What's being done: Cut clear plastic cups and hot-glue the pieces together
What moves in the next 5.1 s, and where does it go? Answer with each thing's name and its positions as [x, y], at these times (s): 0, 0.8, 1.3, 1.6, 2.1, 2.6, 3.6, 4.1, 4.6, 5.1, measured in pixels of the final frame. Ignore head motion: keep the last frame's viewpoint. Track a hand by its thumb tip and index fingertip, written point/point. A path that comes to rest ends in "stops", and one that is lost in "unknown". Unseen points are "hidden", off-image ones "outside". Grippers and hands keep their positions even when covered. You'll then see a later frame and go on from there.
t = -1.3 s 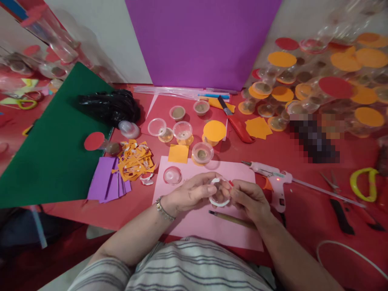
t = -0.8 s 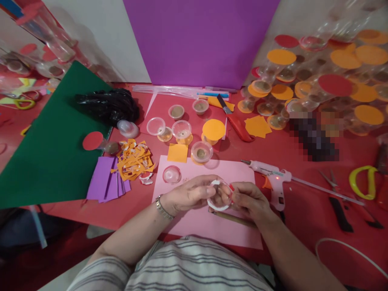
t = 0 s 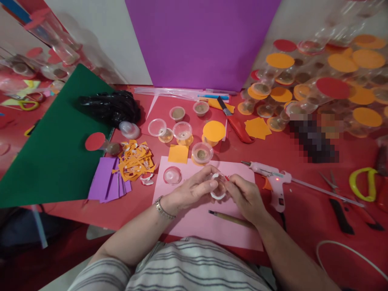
left hand: [221, 182]/[220, 181] [219, 188]/[224, 173] [232, 195]/[221, 183] [227, 193]/[224, 185] [220, 189]/[227, 194] [225, 188]/[219, 185] [237, 204]/[222, 169] [232, 206]/[224, 175] [238, 209]/[225, 174] [233, 209]/[226, 181]
right hand: [225, 182]/[230, 195] [226, 182]/[232, 198] [223, 180]/[233, 193] [225, 183]/[232, 199] [229, 190]/[243, 207] [227, 184]/[230, 197] [226, 182]/[233, 197] [224, 183]/[231, 200] [222, 181]/[226, 194] [222, 185]/[231, 200]

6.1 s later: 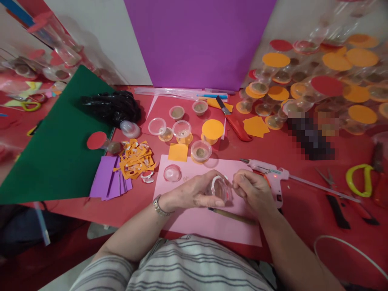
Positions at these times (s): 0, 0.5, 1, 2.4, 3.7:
clear plastic cup with white rim: [221, 190] [223, 185] hidden [201, 177] [206, 176]
white hot glue gun with orange trigger: [272, 175] hidden hidden [262, 171] [253, 173]
right hand: [233, 175]/[236, 189] [199, 179]/[192, 175] [200, 171]/[206, 160] [250, 185]/[250, 198] [244, 183]/[250, 197]

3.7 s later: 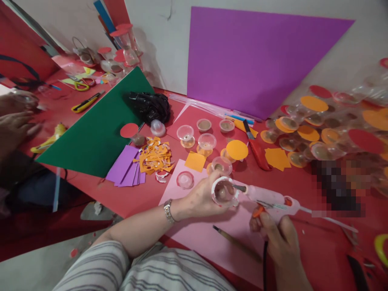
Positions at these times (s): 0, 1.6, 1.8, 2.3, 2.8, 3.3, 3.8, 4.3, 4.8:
clear plastic cup with white rim: [224, 192] [224, 188] [226, 194] [224, 189] [225, 191] [226, 193] [226, 202] [240, 207] [243, 215]
white hot glue gun with orange trigger: [271, 203] [274, 204] [274, 204] [274, 205] [273, 205] [278, 215] [281, 229] [287, 228] [288, 227]
right hand: [261, 211]/[263, 228] [263, 214]/[264, 226] [263, 213]/[264, 225] [264, 214]/[263, 225] [262, 214]/[261, 224] [263, 225]/[262, 235] [266, 239]/[264, 253] [278, 241]/[275, 254] [283, 243]/[285, 257]

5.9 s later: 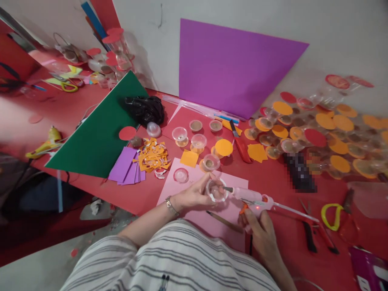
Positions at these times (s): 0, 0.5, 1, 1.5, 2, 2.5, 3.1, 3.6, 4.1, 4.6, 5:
left hand: [221, 203]/[219, 187] [223, 203]/[222, 188] [222, 203]/[222, 187] [223, 202]/[223, 186] [223, 205]/[220, 187] [222, 202]/[223, 186] [219, 198]/[223, 184] [216, 192]/[223, 182] stops

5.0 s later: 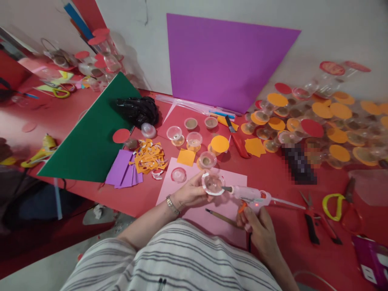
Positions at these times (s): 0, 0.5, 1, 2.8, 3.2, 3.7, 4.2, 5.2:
clear plastic cup with white rim: [213, 183] [212, 184] [215, 189] [212, 191] [216, 193] [213, 191] stops
white hot glue gun with orange trigger: [252, 198] [272, 194] [265, 190] [261, 191] stops
wooden-handled craft knife: [224, 219] [224, 219] [224, 219] [224, 219] [223, 220] [236, 219] [232, 222] [230, 222]
left hand: [212, 192]/[218, 181] [212, 197]/[213, 180] [213, 202]/[213, 184] [212, 205]/[219, 180] [222, 207]/[217, 182] [222, 202]/[215, 182] [223, 199]/[214, 184] [219, 197]/[215, 187]
right hand: [244, 205]/[249, 218] [260, 198]/[264, 212] [258, 194]/[260, 200] [253, 201]/[255, 195] [219, 217]/[218, 211] [230, 212]/[228, 212] [225, 206]/[225, 214] [220, 202]/[223, 213]

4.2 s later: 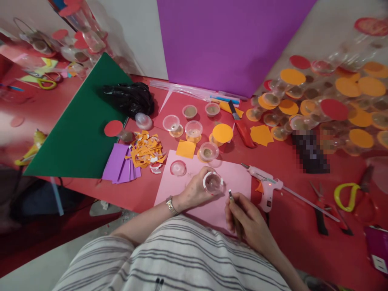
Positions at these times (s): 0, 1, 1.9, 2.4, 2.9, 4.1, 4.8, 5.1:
left hand: [225, 193]/[216, 177] [221, 191]/[217, 181] [218, 187]/[214, 180] [221, 188]/[214, 181] stops
right hand: [228, 200]/[228, 208] [222, 197]/[225, 207] [221, 193]/[221, 204] [231, 191]/[229, 203] [224, 193]/[220, 200] [225, 189]/[219, 198] [223, 190]/[222, 201] [222, 189]/[224, 204]

